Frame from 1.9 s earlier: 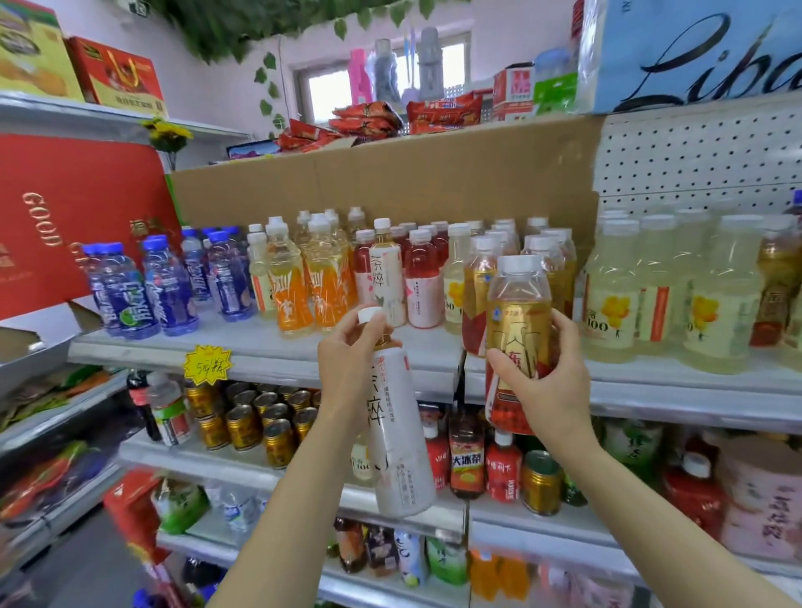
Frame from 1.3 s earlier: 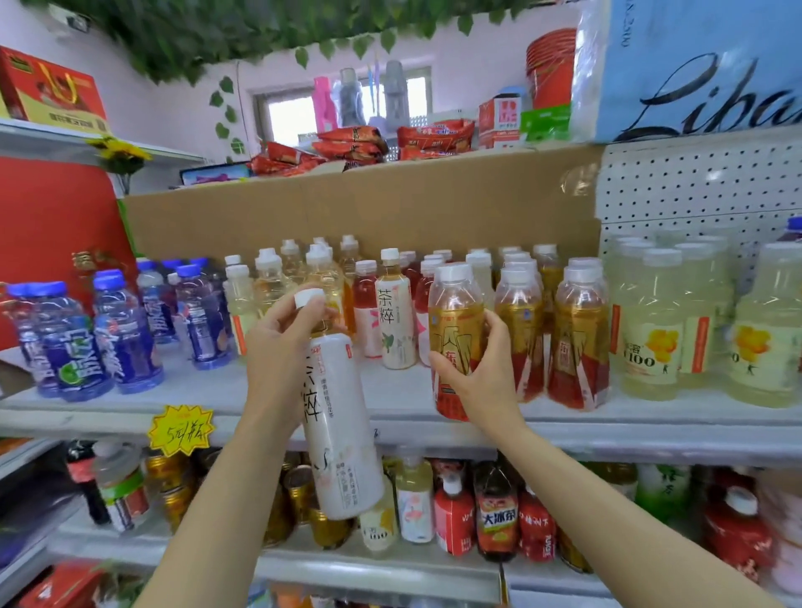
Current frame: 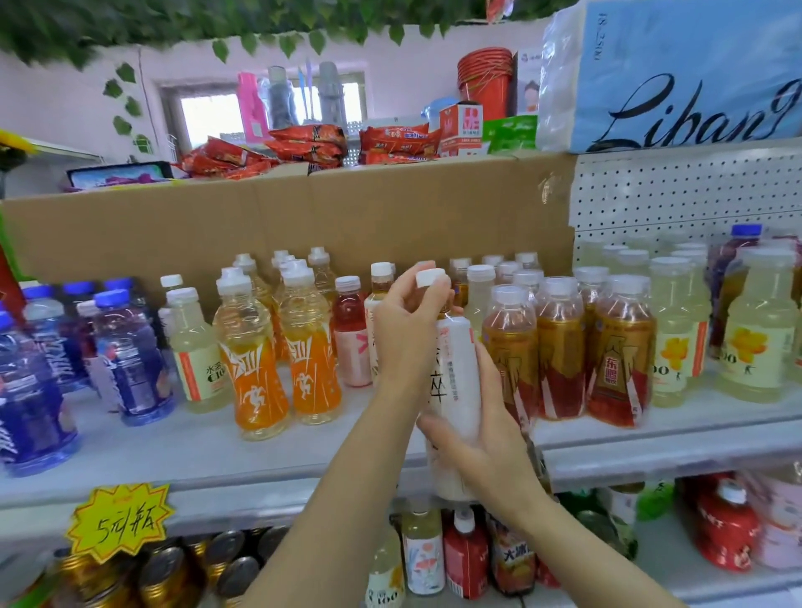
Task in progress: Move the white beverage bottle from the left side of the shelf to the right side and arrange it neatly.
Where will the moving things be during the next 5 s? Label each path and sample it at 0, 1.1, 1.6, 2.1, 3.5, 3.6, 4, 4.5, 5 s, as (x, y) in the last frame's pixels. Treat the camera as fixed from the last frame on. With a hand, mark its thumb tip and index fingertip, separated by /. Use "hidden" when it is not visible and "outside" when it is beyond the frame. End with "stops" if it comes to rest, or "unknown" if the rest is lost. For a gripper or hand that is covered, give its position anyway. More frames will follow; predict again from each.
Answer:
white-label tea bottle: (449, 382) (587, 412) outside outside outside outside outside outside outside
white-label tea bottle with leaf print: (378, 313) (402, 304) (791, 398) outside outside outside outside outside outside
left hand: (441, 279)/(439, 264) (431, 303)/(390, 300) outside/(746, 372) outside outside outside outside outside outside
right hand: (418, 412)/(463, 333) (580, 420)/(585, 378) outside outside outside outside outside outside outside

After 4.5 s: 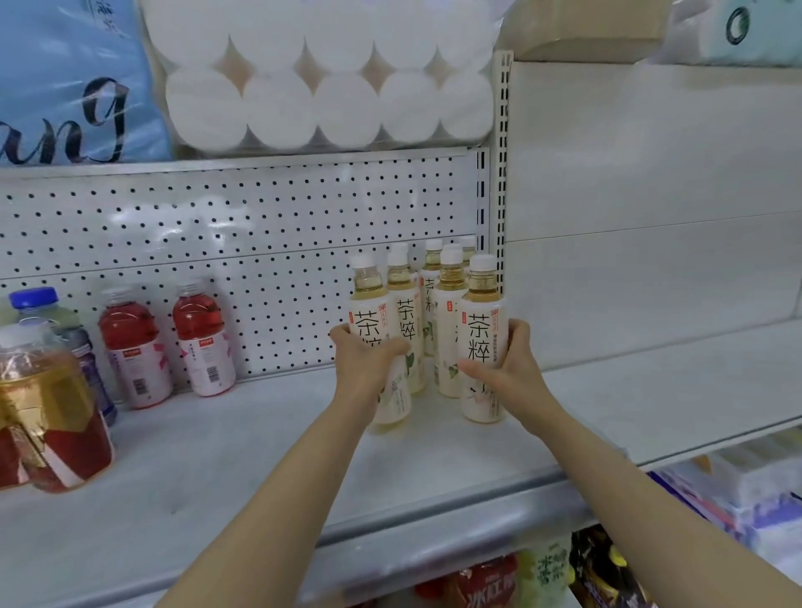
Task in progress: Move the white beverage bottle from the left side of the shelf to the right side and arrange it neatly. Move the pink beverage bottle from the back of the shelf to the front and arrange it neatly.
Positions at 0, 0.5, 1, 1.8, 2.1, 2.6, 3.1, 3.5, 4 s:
white-label tea bottle with leaf print: (377, 342) (419, 348) (422, 347) (425, 336) stops
pink drink bottle: (203, 340) (203, 340) (203, 340) (203, 340) (203, 340) (203, 322) (244, 339) (260, 343) (174, 389)
pink drink bottle: (134, 349) (134, 349) (134, 349) (134, 349) (134, 349) (134, 349) (131, 338) (175, 347) (41, 419)
left hand: (406, 344)/(365, 329) (450, 354)/(405, 336) (458, 352)/(405, 331) (270, 388)/(221, 353) (211, 351)/(172, 313) (181, 335)/(169, 305) (162, 306)/(95, 298) (194, 337)/(136, 317) (67, 375)/(24, 342)
right hand: (460, 362)/(492, 327) (466, 321)/(508, 274) (463, 290)/(484, 246) (332, 335)/(342, 294) (238, 336)/(249, 301) (207, 340)/(227, 326) (221, 355)/(252, 325) (236, 349)/(270, 324) (153, 391)/(231, 296)

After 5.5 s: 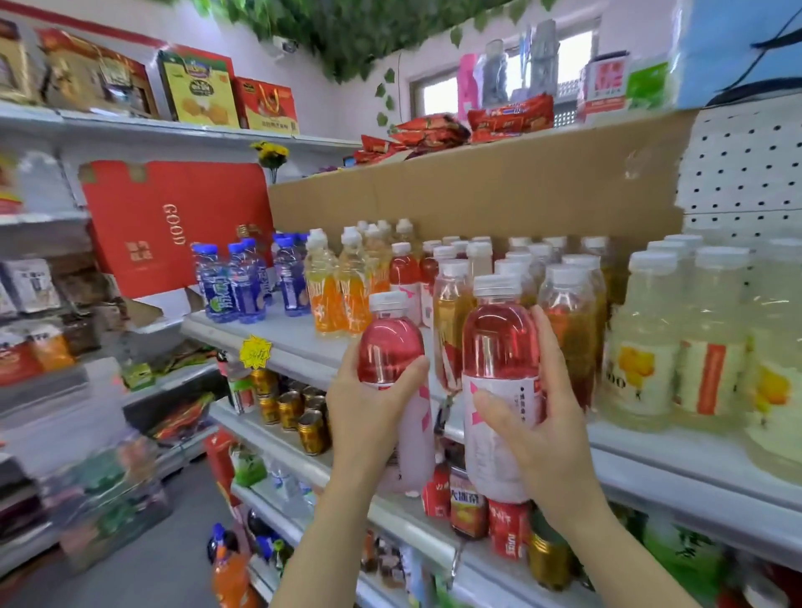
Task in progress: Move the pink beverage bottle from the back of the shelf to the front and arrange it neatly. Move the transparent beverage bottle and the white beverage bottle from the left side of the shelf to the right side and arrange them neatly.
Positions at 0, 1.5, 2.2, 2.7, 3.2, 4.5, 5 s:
pink drink bottle: (501, 389) (386, 309) (416, 303) (418, 299) (412, 303) stops
pink drink bottle: (395, 391) (394, 302) (398, 301) (395, 300) (388, 299) stops
pale translucent C100 bottle: hidden (305, 278) (305, 278) (305, 278) (301, 280) (212, 292) (219, 281)
white-label tea bottle: hidden (302, 257) (302, 257) (302, 257) (302, 257) (319, 270) (292, 259)
left hand: (426, 359)/(396, 339) (406, 312)/(392, 279) (409, 314)/(391, 280) (400, 319)/(380, 283) (294, 276)/(291, 272) (209, 289)/(214, 284) (211, 278)/(224, 274)
right hand: (476, 397)/(531, 312) (375, 319)/(404, 277) (403, 311)/(441, 276) (414, 319)/(433, 279) (402, 324)/(410, 283) (316, 276)/(348, 262) (294, 258)/(317, 249)

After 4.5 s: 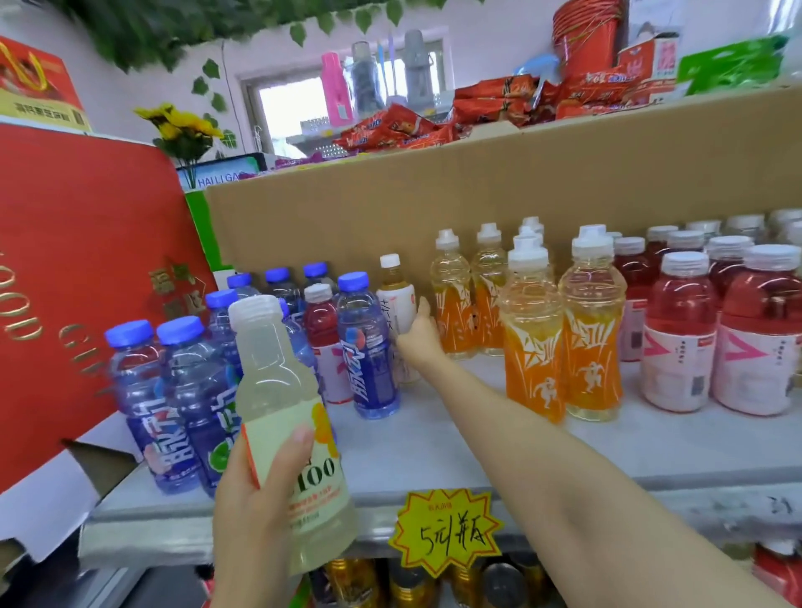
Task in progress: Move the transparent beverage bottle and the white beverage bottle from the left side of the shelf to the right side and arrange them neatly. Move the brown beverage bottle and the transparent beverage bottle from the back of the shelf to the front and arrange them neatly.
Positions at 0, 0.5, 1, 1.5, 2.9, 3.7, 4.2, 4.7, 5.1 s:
pale translucent C100 bottle: (291, 432) (314, 397) (476, 376) outside outside hidden hidden hidden hidden
white-label tea bottle: (399, 318) (418, 308) (613, 350) outside outside hidden hidden hidden outside
left hand: (307, 430)/(300, 411) (342, 398)/(320, 378) (529, 391)/(489, 363) outside outside unknown
right hand: (380, 332)/(422, 296) (397, 305)/(429, 281) (584, 343)/(605, 309) outside outside unknown

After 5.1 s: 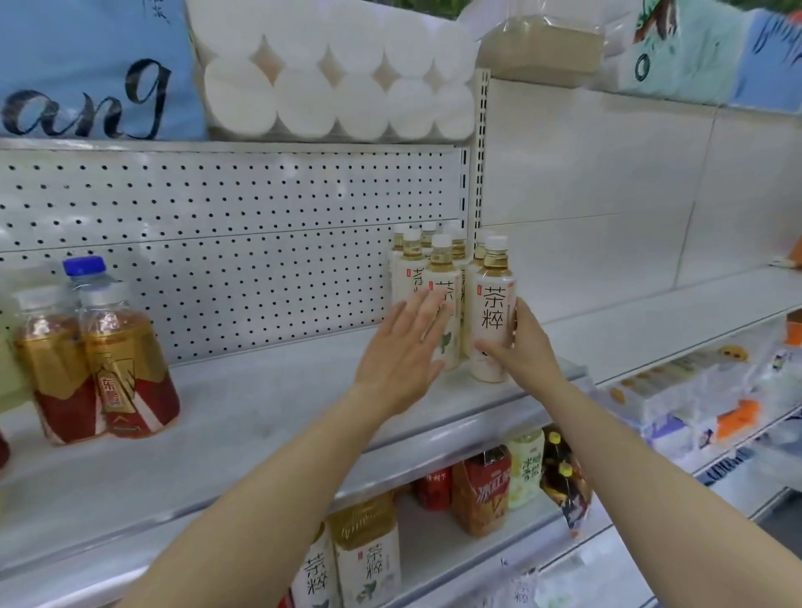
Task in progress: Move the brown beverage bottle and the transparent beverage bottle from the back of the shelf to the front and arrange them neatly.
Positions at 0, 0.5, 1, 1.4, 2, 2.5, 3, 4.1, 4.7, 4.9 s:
pale translucent C100 bottle: outside outside outside outside (45, 397) (144, 367) stops
brown drink bottle with gold-red label: (128, 362) (128, 362) (128, 362) (130, 361) (210, 336) (245, 326) (217, 337) outside outside outside
left hand: (449, 355)/(447, 296) (442, 344)/(432, 293) (246, 402)/(227, 343) outside (85, 408)/(14, 355) (129, 348)/(77, 328) (95, 352)/(53, 362) unknown
right hand: (475, 343)/(497, 305) (481, 326)/(518, 286) (270, 360)/(301, 316) (64, 378)/(157, 303) (157, 336)/(204, 316) (194, 324)/(235, 299) (157, 336)/(197, 311) unknown

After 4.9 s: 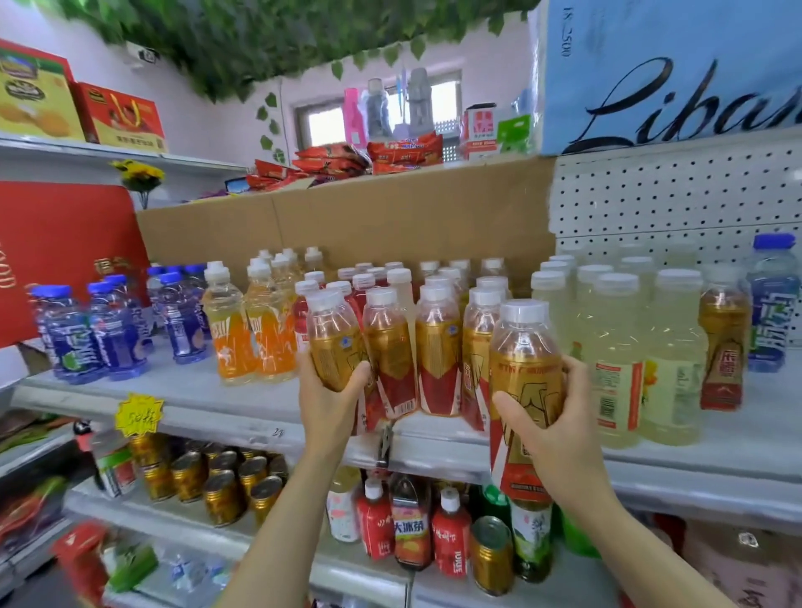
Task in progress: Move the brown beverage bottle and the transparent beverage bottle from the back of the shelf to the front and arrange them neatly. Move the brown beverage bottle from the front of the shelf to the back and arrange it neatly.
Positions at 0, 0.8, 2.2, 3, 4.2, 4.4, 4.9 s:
brown drink bottle with gold-red label: (525, 401) (491, 393) (516, 340) (527, 311) (488, 326) (480, 327) (490, 341)
brown drink bottle with gold-red label: (342, 364) (404, 358) (423, 359) stops
brown drink bottle with gold-red label: (481, 357) (481, 357) (481, 357) (481, 357) (479, 291) hidden hidden
brown drink bottle with white cap: (494, 278) (494, 278) (493, 286) (502, 300) hidden hidden hidden
left hand: (367, 359)/(332, 339) (429, 360)/(395, 335) (498, 268)/(505, 252) (509, 288)/(501, 279) (512, 242)/(493, 258) (501, 260)/(511, 259) (512, 289)/(517, 275)
right hand: (496, 398)/(534, 360) (462, 384)/(505, 356) (483, 340)/(534, 305) (498, 317)/(542, 283) (461, 323)/(501, 292) (460, 327)/(502, 290) (488, 367)/(505, 305)

